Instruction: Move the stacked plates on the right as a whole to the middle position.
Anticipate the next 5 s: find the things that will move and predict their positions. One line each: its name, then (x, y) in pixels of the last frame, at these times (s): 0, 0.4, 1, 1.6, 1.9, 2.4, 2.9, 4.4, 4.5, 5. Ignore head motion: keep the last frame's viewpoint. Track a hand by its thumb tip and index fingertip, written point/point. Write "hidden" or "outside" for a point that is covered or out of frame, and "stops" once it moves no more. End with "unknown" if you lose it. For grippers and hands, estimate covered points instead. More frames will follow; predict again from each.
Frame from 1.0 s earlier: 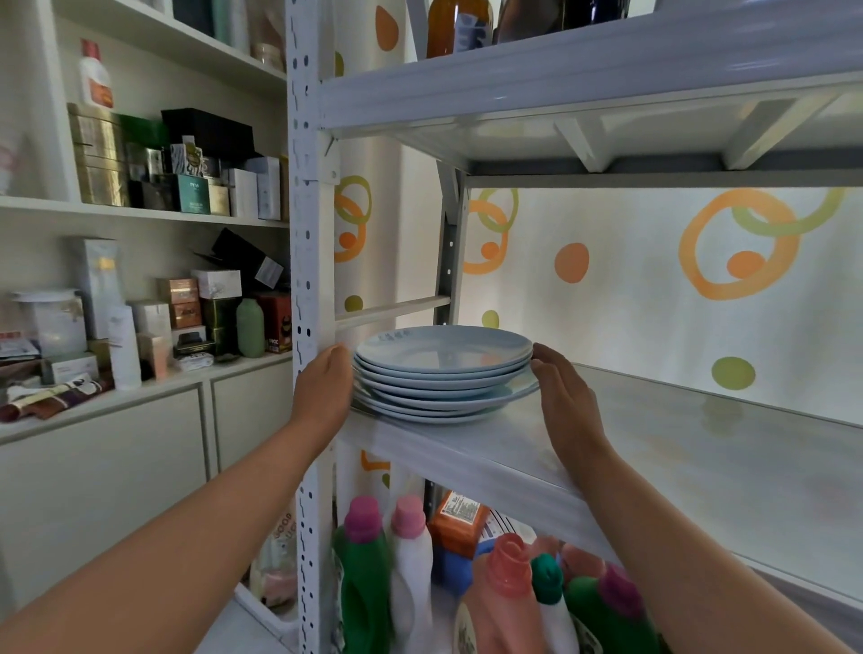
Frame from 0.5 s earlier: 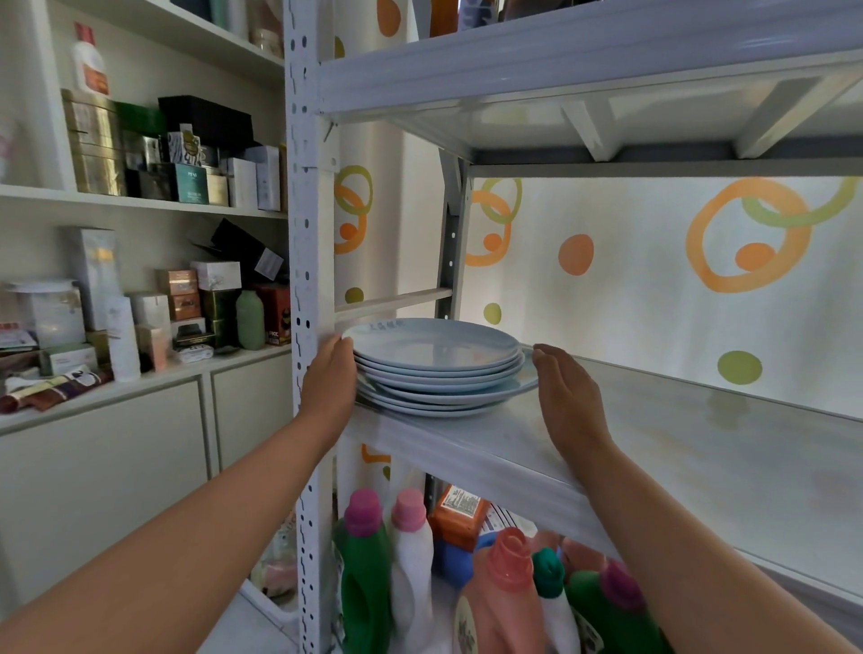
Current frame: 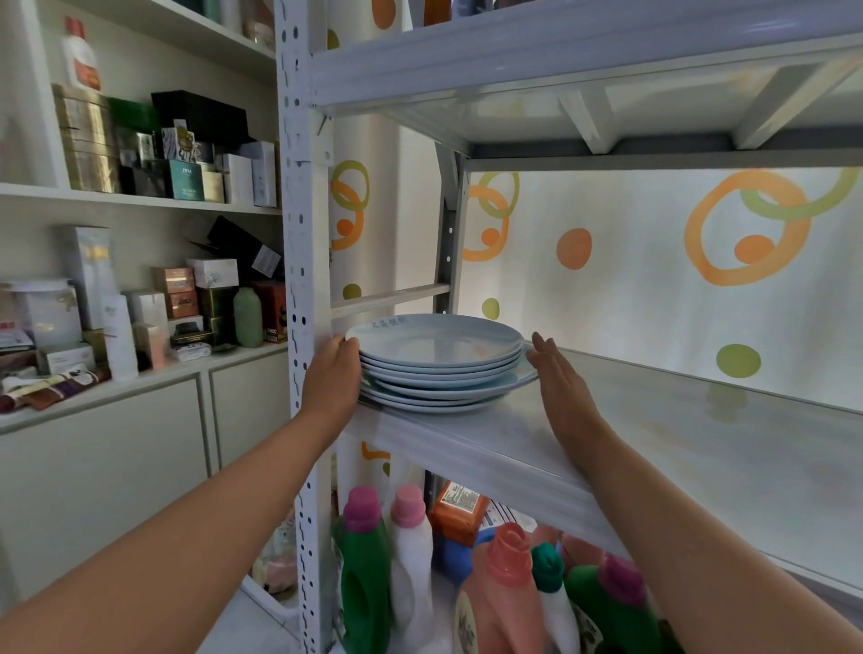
left hand: (348, 335)/(369, 344) (345, 338)/(368, 348) (347, 334)/(364, 338) (360, 334)/(372, 338) (370, 354)/(360, 323) (375, 350)/(360, 323) (597, 338)/(608, 303) outside outside outside
right hand: (530, 348)/(533, 327) (521, 345)/(534, 322) (520, 355)/(507, 345) (508, 361)/(490, 351) (485, 372)/(484, 365) (473, 379)/(481, 365) (652, 365)/(646, 343) outside outside outside

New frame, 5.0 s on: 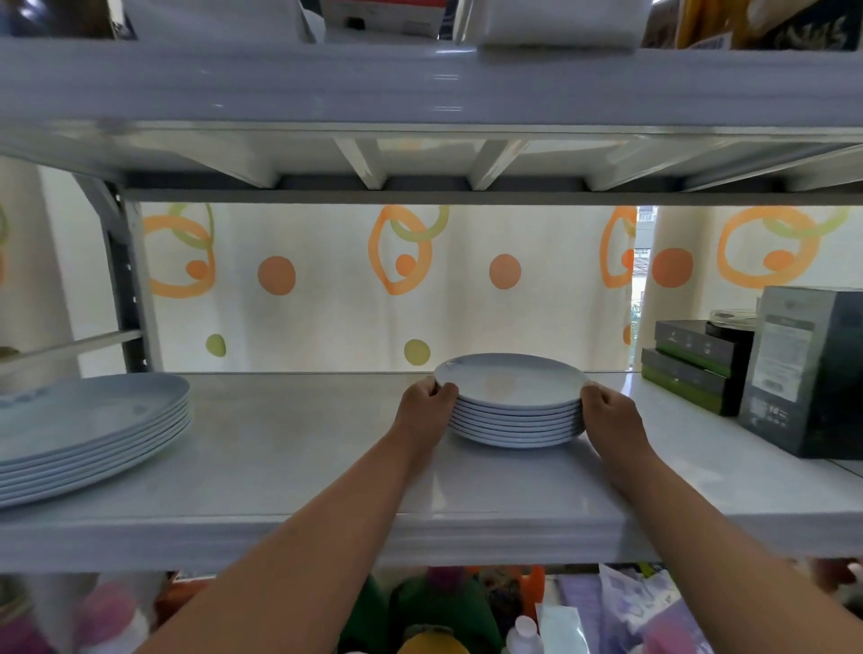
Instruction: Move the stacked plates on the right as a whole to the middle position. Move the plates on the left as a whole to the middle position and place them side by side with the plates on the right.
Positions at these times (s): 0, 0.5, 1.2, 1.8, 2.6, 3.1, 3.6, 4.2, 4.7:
stack of pale blue plates with rim marking: (74, 434) (74, 434) (74, 434) (77, 432) (297, 404) (350, 400) stops
left hand: (451, 388)/(455, 398) (410, 367)/(406, 352) outside outside (199, 405)/(208, 425) (263, 399)/(263, 416) (269, 367)/(255, 361) (262, 397)/(280, 394) (261, 385)/(282, 386)
right hand: (590, 385)/(583, 411) (580, 376)/(573, 368) (147, 416)/(176, 391) (123, 421)/(134, 417) (339, 398)/(345, 401) (393, 396)/(413, 381) (549, 352)/(544, 354) (582, 384)/(565, 389) (591, 375)/(572, 387)

